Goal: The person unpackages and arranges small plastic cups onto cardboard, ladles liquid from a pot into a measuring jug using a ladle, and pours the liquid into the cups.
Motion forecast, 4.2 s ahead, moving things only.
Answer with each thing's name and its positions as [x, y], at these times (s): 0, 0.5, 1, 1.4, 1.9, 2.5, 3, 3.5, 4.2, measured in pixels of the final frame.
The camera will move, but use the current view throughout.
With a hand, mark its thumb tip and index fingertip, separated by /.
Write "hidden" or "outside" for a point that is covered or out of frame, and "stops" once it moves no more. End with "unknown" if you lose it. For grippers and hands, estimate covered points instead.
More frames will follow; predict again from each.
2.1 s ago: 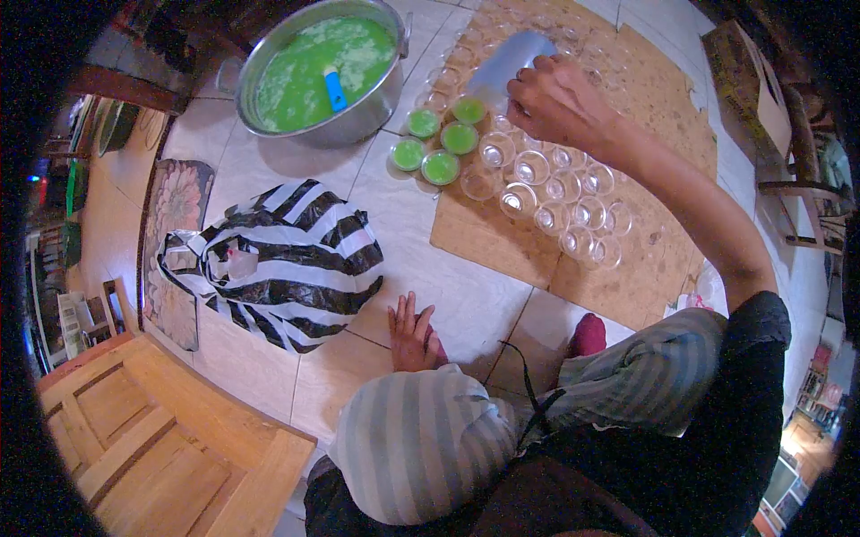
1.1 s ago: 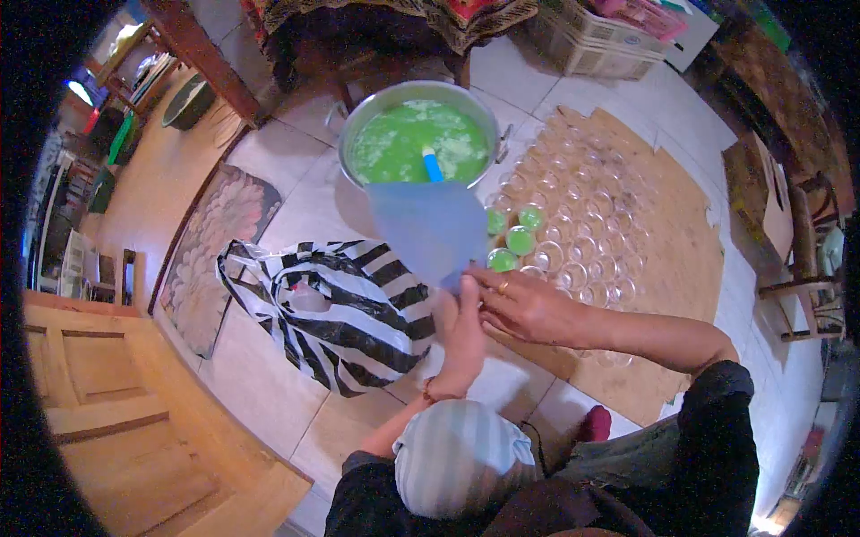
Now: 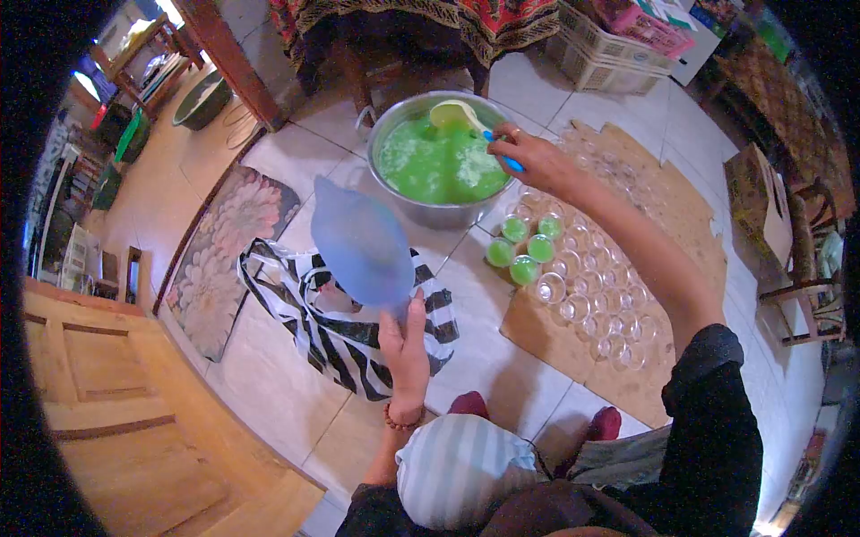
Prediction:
translucent blue measuring jug: [363, 244] [360, 216] [369, 166] [391, 128] [420, 126] [405, 133] [403, 139] [421, 136] [414, 138]
cream ladle with blue handle: [480, 128] [516, 170] [527, 123] [518, 54] [489, 96] [521, 164] [534, 103] [487, 83] [516, 158]
left hand: [414, 304]/[412, 289] [406, 304]/[399, 279] [398, 233]/[388, 226] [422, 163]/[396, 162] [435, 163]/[426, 175] [420, 174]/[408, 199] [423, 177]/[413, 183] [437, 173]/[425, 192] [430, 183]/[422, 201]
right hand: [505, 161]/[494, 152] [547, 159]/[548, 156] [583, 90]/[575, 96] [574, 8]/[568, 19] [526, 154]/[520, 131] [540, 181]/[540, 169] [598, 64]/[588, 70] [516, 93]/[514, 69] [531, 171]/[528, 160]

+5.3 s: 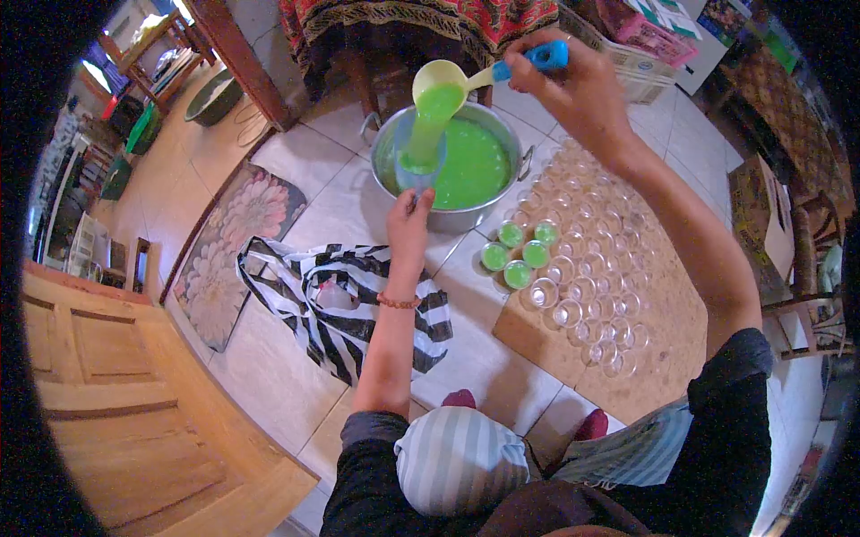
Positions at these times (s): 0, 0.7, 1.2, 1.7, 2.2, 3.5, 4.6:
translucent blue measuring jug: [421, 158] [420, 151] [428, 157] [433, 175] [492, 175] [647, 205] [663, 233]
cream ladle with blue handle: [484, 78] [494, 151] [488, 165] [492, 187] [520, 221] stops
left hand: [430, 192]/[422, 211] [430, 196]/[424, 216] [435, 215]/[436, 213] [439, 237]/[439, 248] [488, 242]/[491, 237] [725, 438]/[707, 461] [697, 521]/[710, 514]
right hand: [512, 63]/[515, 57] [525, 196]/[513, 185] [498, 207]/[499, 194] [494, 228]/[508, 213] [491, 224]/[476, 243] [685, 243]/[675, 251] [692, 272]/[684, 279]

